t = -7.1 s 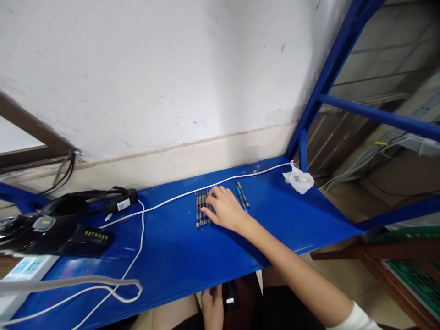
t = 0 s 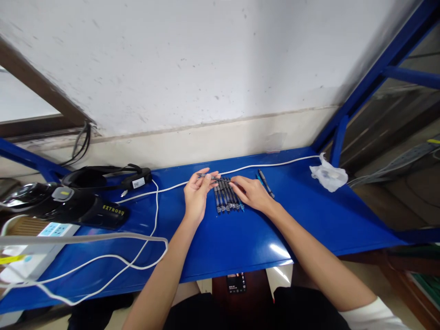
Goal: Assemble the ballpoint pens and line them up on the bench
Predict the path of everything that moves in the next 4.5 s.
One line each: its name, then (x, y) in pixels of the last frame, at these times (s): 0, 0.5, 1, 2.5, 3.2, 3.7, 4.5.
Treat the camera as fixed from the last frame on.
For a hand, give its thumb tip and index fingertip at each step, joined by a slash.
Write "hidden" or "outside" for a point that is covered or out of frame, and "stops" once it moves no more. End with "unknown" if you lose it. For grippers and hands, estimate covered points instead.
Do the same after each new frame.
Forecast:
grey ballpoint pen: (206, 175) (204, 177) (216, 180) (222, 181) (222, 182) (223, 182) (226, 182)
left hand: (211, 175)/(209, 170) (217, 179)/(212, 174) (223, 182)/(220, 177) (223, 184)/(216, 171) (222, 182)/(219, 176) stops

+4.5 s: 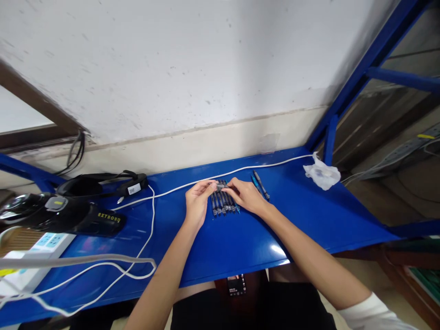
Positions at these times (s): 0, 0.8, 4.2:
grey ballpoint pen: (220, 185) (213, 180) (265, 164)
left hand: (216, 185)/(214, 182) (200, 180)/(198, 176) (233, 273)/(231, 264)
right hand: (224, 191)/(228, 192) (228, 183)/(228, 187) (255, 158)/(251, 159)

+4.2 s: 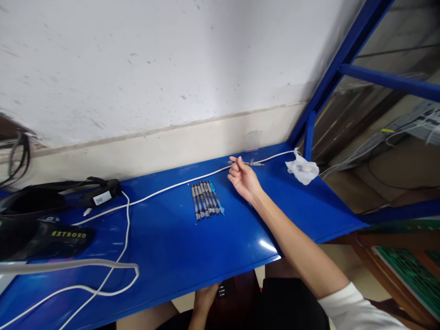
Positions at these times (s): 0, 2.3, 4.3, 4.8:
grey ballpoint pen: (247, 163) (236, 164) (243, 190) (243, 190)
grey ballpoint pen: (195, 203) (195, 203) (176, 206) (184, 172)
left hand: (221, 274)/(219, 265) (198, 200)/(195, 197) (176, 210)/(175, 202) (201, 178)/(200, 173)
right hand: (238, 157)/(233, 158) (230, 166)/(231, 168) unknown

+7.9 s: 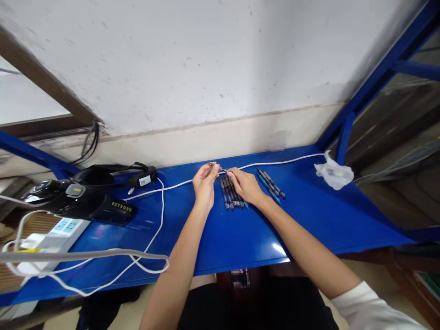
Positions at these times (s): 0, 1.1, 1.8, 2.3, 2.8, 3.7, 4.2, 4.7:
grey ballpoint pen: (217, 168) (217, 166) (207, 162) (204, 164) (213, 166) (224, 168) (224, 170) (228, 170)
left hand: (218, 166)/(215, 165) (223, 167)/(221, 163) (209, 162)/(210, 160) (207, 163)/(204, 160) (218, 165)/(215, 161) (227, 170)/(223, 165) (224, 166)/(219, 161) (283, 329)/(273, 328)

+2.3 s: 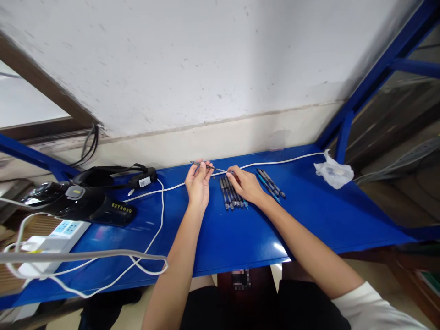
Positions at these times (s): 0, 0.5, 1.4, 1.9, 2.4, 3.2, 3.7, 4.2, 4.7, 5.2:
grey ballpoint pen: (203, 165) (213, 166) (223, 168) (223, 171) (227, 170) stops
left hand: (206, 164)/(203, 161) (217, 165)/(214, 162) (226, 171)/(222, 165) (223, 167)/(219, 162) (284, 329)/(274, 328) (239, 264)/(236, 269) (238, 261)/(238, 264) (238, 260)/(237, 265) (241, 272)/(239, 264) (234, 264)/(236, 266)

